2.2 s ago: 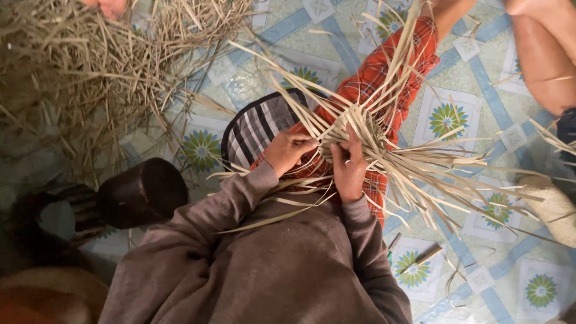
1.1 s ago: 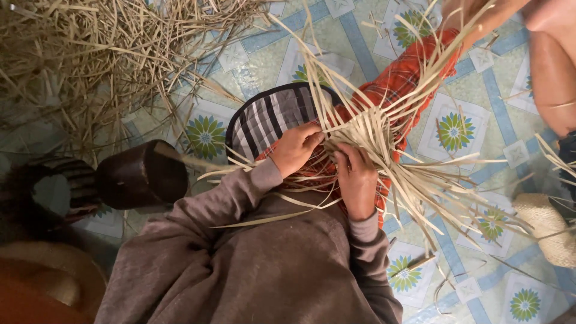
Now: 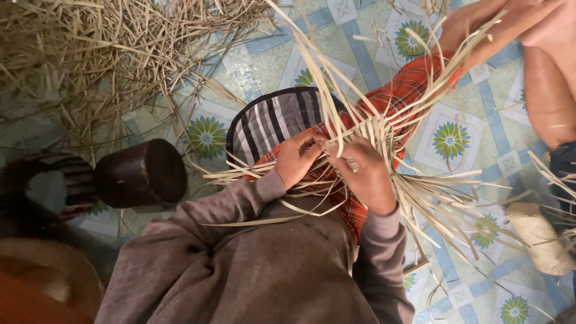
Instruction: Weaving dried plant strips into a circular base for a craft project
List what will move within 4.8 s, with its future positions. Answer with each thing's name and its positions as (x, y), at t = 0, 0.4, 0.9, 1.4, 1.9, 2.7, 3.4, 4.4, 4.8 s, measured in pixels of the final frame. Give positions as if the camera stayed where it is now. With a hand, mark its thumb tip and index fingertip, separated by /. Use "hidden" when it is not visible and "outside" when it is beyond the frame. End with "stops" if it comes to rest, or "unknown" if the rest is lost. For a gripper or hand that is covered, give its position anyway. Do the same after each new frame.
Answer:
partly woven straw basket with loose strips: (362, 140) (362, 142) (363, 142) (358, 153) (356, 152) (362, 143) (363, 141) (362, 150) (368, 148)
left hand: (324, 141)/(328, 138) (322, 141)/(327, 138) (329, 144)/(334, 139) (330, 143)/(334, 140) (328, 141)/(333, 137) (334, 136)/(333, 136) stops
right hand: (335, 156)/(335, 155) (331, 169)/(333, 164) (338, 155)/(347, 152) (342, 130)/(340, 130) (326, 133)/(336, 127) (343, 150)/(351, 149) (343, 147)/(346, 149) (391, 178)/(422, 112) (337, 179)/(341, 164)

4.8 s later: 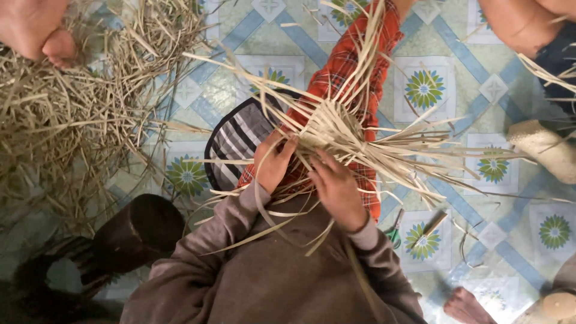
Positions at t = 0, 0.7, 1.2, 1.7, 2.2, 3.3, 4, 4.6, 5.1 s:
partly woven straw basket with loose strips: (329, 131) (333, 131) (331, 133) (328, 139) (328, 135) (380, 174) (382, 191) (338, 132) (331, 125)
left hand: (292, 135)/(293, 132) (291, 143)/(294, 138) (295, 141)/(293, 133) (294, 139)/(293, 131) (294, 144)/(293, 136) (346, 203)/(353, 201) (352, 226)/(354, 225) (294, 151)/(295, 150) (297, 139)/(297, 138)
right hand: (310, 173)/(310, 156) (292, 166)/(324, 137) (290, 185)/(312, 151) (294, 199)/(304, 170) (320, 166)/(323, 150) (396, 183)/(401, 166) (397, 188)/(400, 176) (368, 161)/(374, 145) (337, 137)/(335, 130)

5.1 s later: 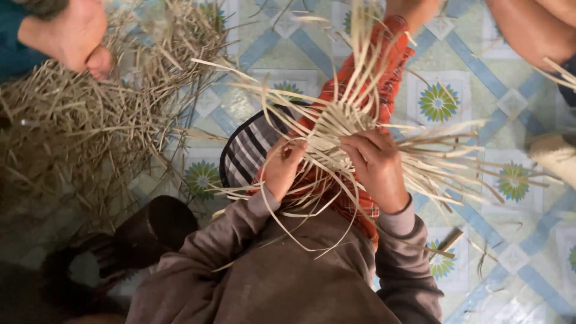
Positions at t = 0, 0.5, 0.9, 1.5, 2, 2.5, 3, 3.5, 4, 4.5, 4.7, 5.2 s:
partly woven straw basket with loose strips: (337, 135) (324, 140) (329, 135) (329, 133) (329, 133) (325, 133) (323, 140) (327, 143) (324, 141) (327, 138) stops
right hand: (342, 145)/(340, 139) (301, 135)/(297, 135) (319, 156)/(313, 155) (314, 145)/(317, 143) (316, 146)/(318, 145) (310, 152)/(308, 151) (295, 143)/(289, 134) (304, 140)/(304, 134) (300, 134)/(304, 133) (309, 144)/(311, 139) (306, 153)/(314, 149) (326, 148)/(329, 148)

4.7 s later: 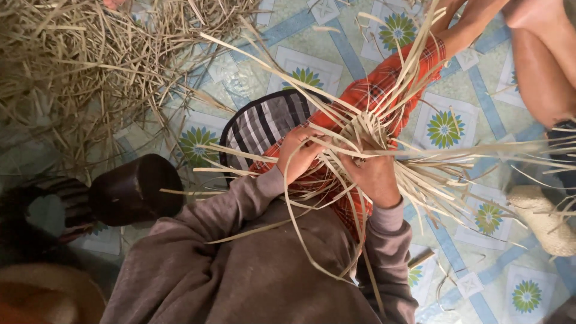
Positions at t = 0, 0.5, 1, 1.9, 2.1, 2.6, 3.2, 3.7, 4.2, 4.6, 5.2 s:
partly woven straw basket with loose strips: (358, 138) (356, 138) (356, 137) (356, 137) (353, 134) (345, 140) (352, 143) (358, 134) stops
left hand: (330, 140)/(328, 134) (328, 140)/(326, 147) (328, 140)/(327, 141) (332, 142)/(332, 140) (332, 146)/(333, 141) (333, 123)/(322, 139) (334, 126)/(323, 145) (330, 129)/(324, 145) (335, 139)/(335, 133) (334, 138)/(334, 135) (335, 135)/(336, 130)
right hand: (333, 146)/(342, 144) (349, 146)/(352, 146) (337, 150)/(345, 150) (340, 148)/(342, 144) (346, 140)/(344, 136) (344, 133)/(343, 134) (341, 131)/(346, 138) (339, 144)/(351, 140) stops

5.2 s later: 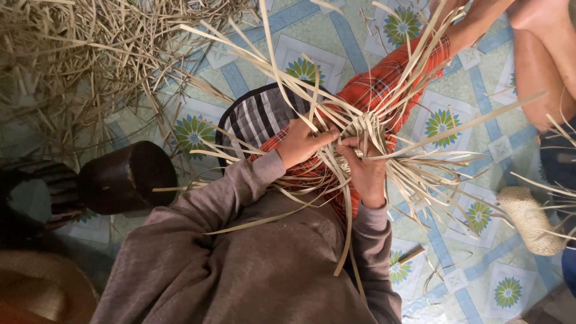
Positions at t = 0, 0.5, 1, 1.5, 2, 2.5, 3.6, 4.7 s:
partly woven straw basket with loose strips: (358, 133) (358, 141) (355, 143) (356, 145) (355, 147) (355, 149) (354, 144) (359, 146)
left hand: (336, 131)/(337, 125) (338, 139)/(338, 134) (338, 142)/(337, 140) (336, 144)/(326, 150) (334, 140)/(337, 141) (338, 145)/(331, 149) (336, 142)/(326, 153) (335, 144)/(329, 143)
right hand: (340, 141)/(342, 139) (340, 153)/(343, 148) (340, 154)/(342, 150) (340, 159)/(344, 156) (348, 167)/(345, 167) (347, 173)/(347, 172) (394, 181)/(373, 166) (331, 161)/(339, 159)

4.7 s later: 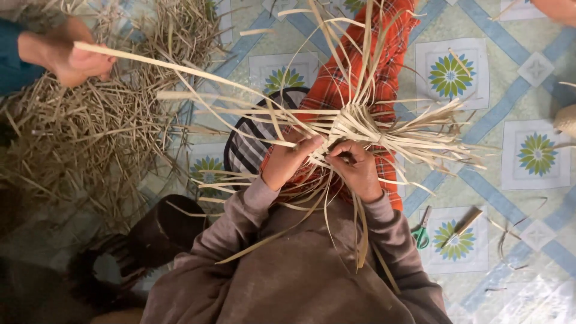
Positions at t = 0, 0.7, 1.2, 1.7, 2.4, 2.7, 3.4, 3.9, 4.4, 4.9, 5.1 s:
partly woven straw basket with loose strips: (347, 133) (352, 138) (353, 138) (351, 140) (351, 139) (348, 138) (349, 138) (354, 133) (356, 136) (359, 137) (354, 139)
left hand: (320, 142)/(319, 141) (328, 153)/(327, 150) (330, 152)/(335, 154) (328, 152)/(332, 146) (329, 156)/(329, 143) (331, 152)/(331, 146) (327, 146)/(326, 153) (330, 145)/(331, 152) (338, 144)/(336, 151) (332, 144)/(324, 153) (333, 150)/(332, 154)
right hand: (325, 158)/(332, 153) (334, 156)/(332, 153) (344, 158)/(340, 158) (344, 160)/(342, 162) (342, 160)/(339, 163) (339, 159)/(336, 162) (328, 169)/(331, 168) (344, 152)/(344, 149) (352, 147)/(351, 153) (336, 152)/(334, 157) (283, 179)/(284, 176)

